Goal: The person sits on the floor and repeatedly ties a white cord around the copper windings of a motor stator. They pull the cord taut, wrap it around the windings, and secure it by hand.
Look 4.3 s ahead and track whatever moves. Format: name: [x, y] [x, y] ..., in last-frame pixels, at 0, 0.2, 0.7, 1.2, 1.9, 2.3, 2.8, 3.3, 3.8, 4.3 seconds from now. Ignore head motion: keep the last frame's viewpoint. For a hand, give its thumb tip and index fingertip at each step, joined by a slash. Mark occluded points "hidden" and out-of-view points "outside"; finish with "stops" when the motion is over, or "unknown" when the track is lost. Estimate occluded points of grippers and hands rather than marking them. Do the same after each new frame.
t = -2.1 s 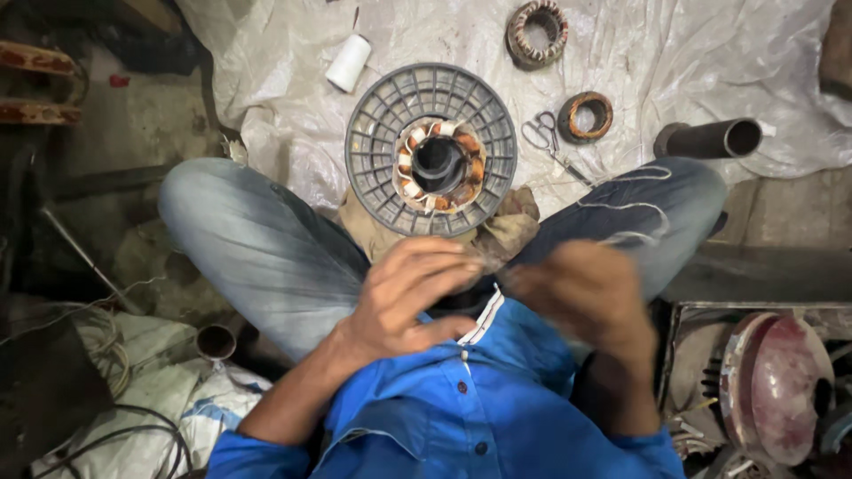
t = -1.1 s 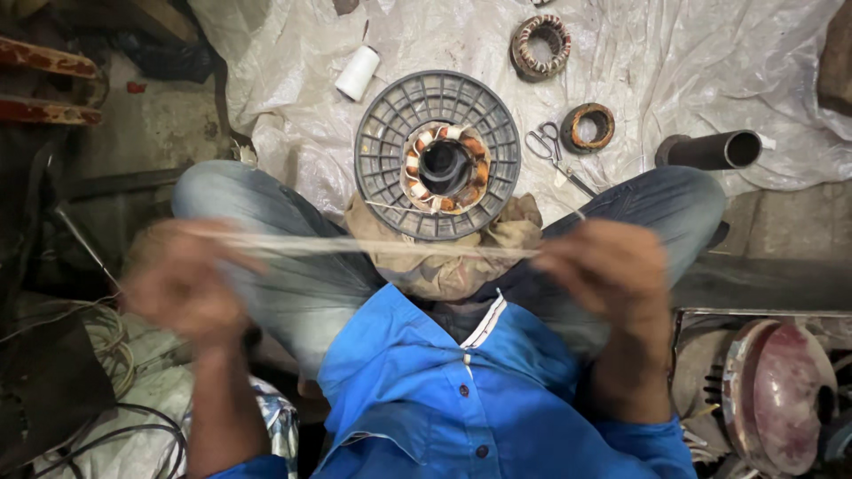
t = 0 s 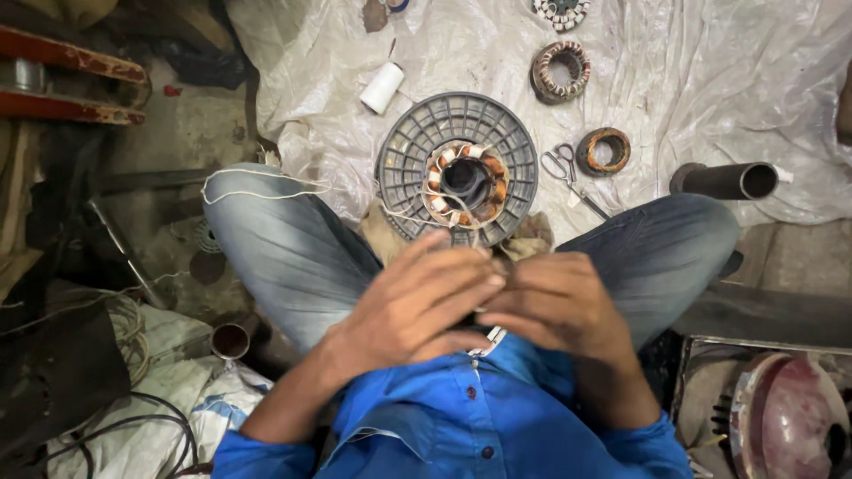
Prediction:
white cord: [319, 189] [352, 207] [362, 199] [380, 221] [389, 224] [328, 194] [328, 194] [326, 195] [323, 194] [318, 192]
left hand: [464, 340]/[470, 287] [414, 291]/[423, 291] [475, 322]/[470, 270] [306, 239]/[276, 217] [396, 306]/[379, 288] [473, 314]/[477, 296] [496, 349]/[489, 336] [457, 274]/[464, 250] [451, 306]/[454, 273] [455, 247]/[450, 246]
right hand: [490, 318]/[498, 300] [507, 297]/[519, 283] [488, 321]/[492, 305] [581, 266]/[589, 252] [548, 277]/[556, 263] [491, 310]/[496, 293] [544, 236]/[540, 226] [485, 281]/[481, 264] [489, 268]/[490, 256] [493, 262]/[501, 257]

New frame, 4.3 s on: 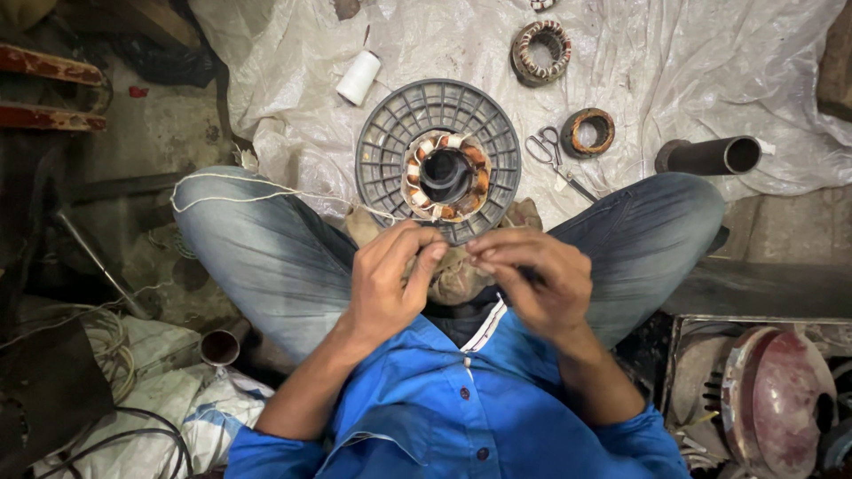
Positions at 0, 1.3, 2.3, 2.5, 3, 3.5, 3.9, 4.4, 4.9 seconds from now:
white cord: [296, 193] [294, 193] [405, 224] [414, 258] [430, 266] [429, 238] [437, 243] [441, 237] [432, 232]
left hand: [442, 244]/[438, 243] [436, 239]/[430, 223] [469, 286]/[472, 282] [460, 376]/[461, 379] [399, 365]/[434, 354] [435, 286]/[450, 255] [447, 292]/[459, 267] [449, 283]/[455, 264] [427, 278]/[433, 258]
right hand: [482, 257]/[490, 252] [459, 200]/[461, 187] [399, 428]/[373, 388] [493, 409]/[500, 353] [462, 284]/[451, 275] [754, 184]/[781, 174] [494, 240]/[509, 227] [555, 209]/[579, 178] [747, 160]/[757, 171]

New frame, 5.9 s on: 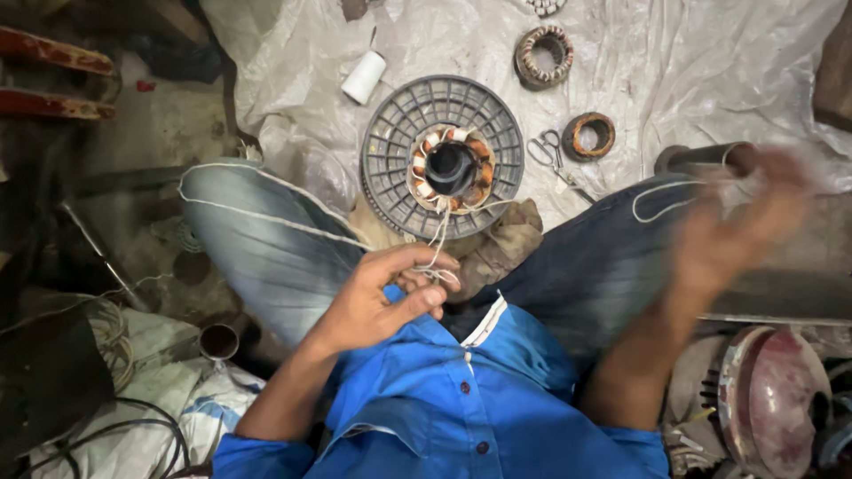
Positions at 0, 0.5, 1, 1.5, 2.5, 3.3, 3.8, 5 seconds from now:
white cord: [439, 239] [484, 216] [441, 256] [498, 210] [439, 247] [448, 185] [470, 204] [472, 198]
left hand: [439, 293]/[451, 270] [421, 288]/[431, 267] [442, 310]/[452, 283] [435, 318]/[449, 281] [422, 346]/[450, 333] [430, 119]/[421, 85] [444, 227]/[441, 196] [446, 224]/[439, 203]
right hand: [715, 170]/[754, 156] [653, 230]/[656, 224] [499, 242]/[513, 211] unknown

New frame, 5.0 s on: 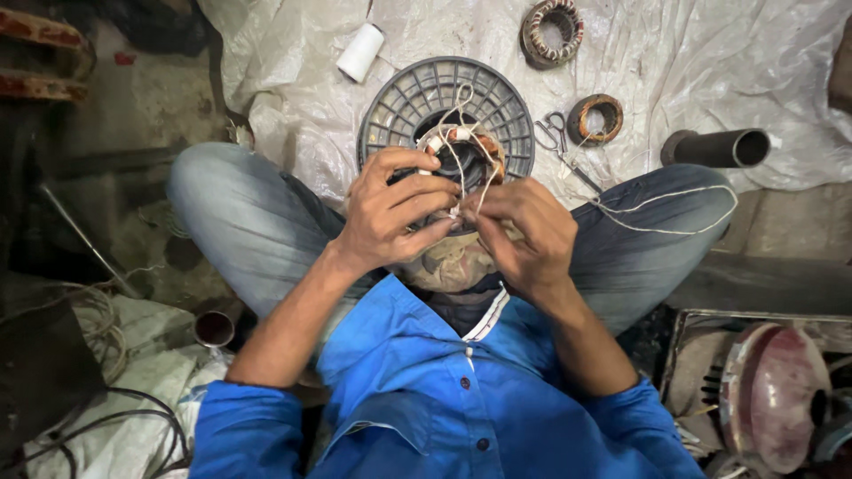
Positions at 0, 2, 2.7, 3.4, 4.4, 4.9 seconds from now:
white cord: [482, 197] [625, 206] [585, 236] [583, 233] [585, 232] [607, 230]
left hand: [453, 222]/[447, 201] [456, 222]/[453, 198] [453, 226]/[454, 199] [450, 226]/[454, 212] [453, 226]/[439, 208] [472, 297]/[488, 287]
right hand: [469, 213]/[479, 209] [752, 187]/[796, 180] [445, 321]/[447, 308] [457, 312]/[444, 308] [445, 318]/[431, 307] [522, 320]/[518, 310]

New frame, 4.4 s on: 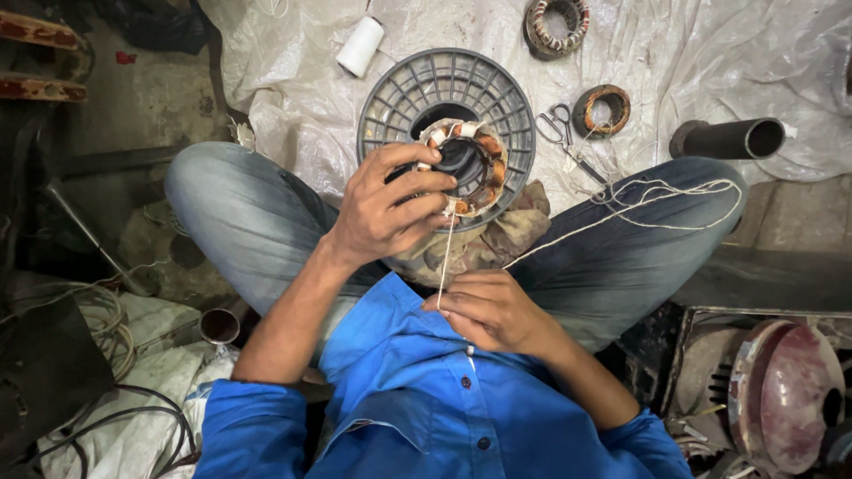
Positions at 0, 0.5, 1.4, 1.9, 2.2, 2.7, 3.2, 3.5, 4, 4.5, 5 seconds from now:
white cord: [586, 226] [609, 224] [540, 232] [583, 227] [462, 201] [394, 254] [296, 205] [388, 226] [405, 257] [298, 204] [384, 211]
left hand: [450, 221]/[435, 203] [470, 294]/[486, 283] [387, 289]/[389, 274] [413, 324]/[420, 301] [235, 208]/[220, 197] [274, 253]/[289, 247] [454, 293]/[447, 265] [216, 228]/[197, 211] [325, 262]/[344, 266] [476, 299]/[479, 261] [381, 260]/[360, 231]
right hand: [443, 315]/[428, 304] [522, 316]/[518, 306] [670, 193]/[676, 195] [478, 309]/[492, 301] [647, 213]/[652, 215] [515, 267]/[523, 256] [472, 286]/[478, 267] [551, 236]/[560, 227] [508, 268]/[516, 256] [483, 288]/[493, 274] [529, 253]/[539, 240]

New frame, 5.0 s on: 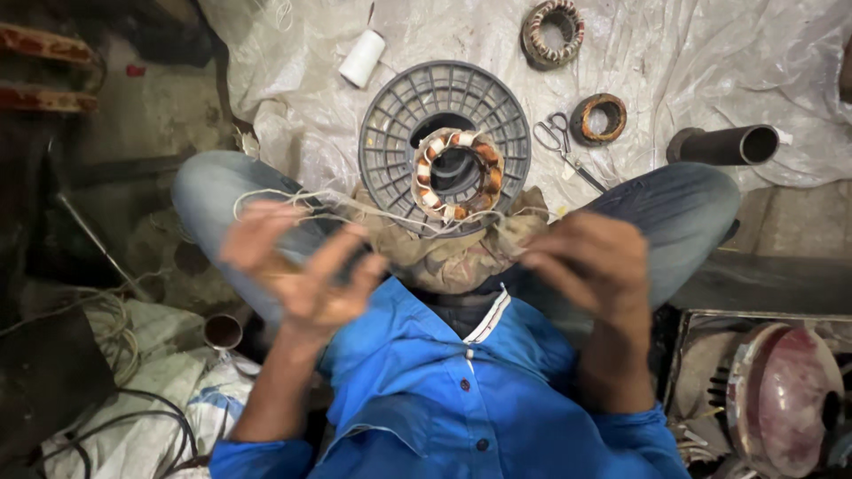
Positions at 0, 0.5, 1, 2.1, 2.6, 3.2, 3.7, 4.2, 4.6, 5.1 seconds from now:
white cord: [386, 216] [343, 290] [433, 360] [307, 207] stops
left hand: [382, 262]/[363, 234] [122, 349]/[165, 332] [313, 476]/[301, 454] [464, 259]/[462, 245] [447, 229]/[439, 195] [442, 230]/[440, 193] [444, 230]/[440, 193] [444, 231]/[439, 194] [447, 230]/[449, 204] [442, 243]/[449, 227]
right hand: [526, 257]/[536, 244] [551, 237]/[556, 225] [653, 155]/[650, 144] [505, 245]/[521, 237] [525, 183]/[535, 180] [520, 182]/[530, 179] [514, 185]/[526, 182] [509, 193]/[520, 189] [490, 184]/[494, 175] [484, 187]/[488, 172]

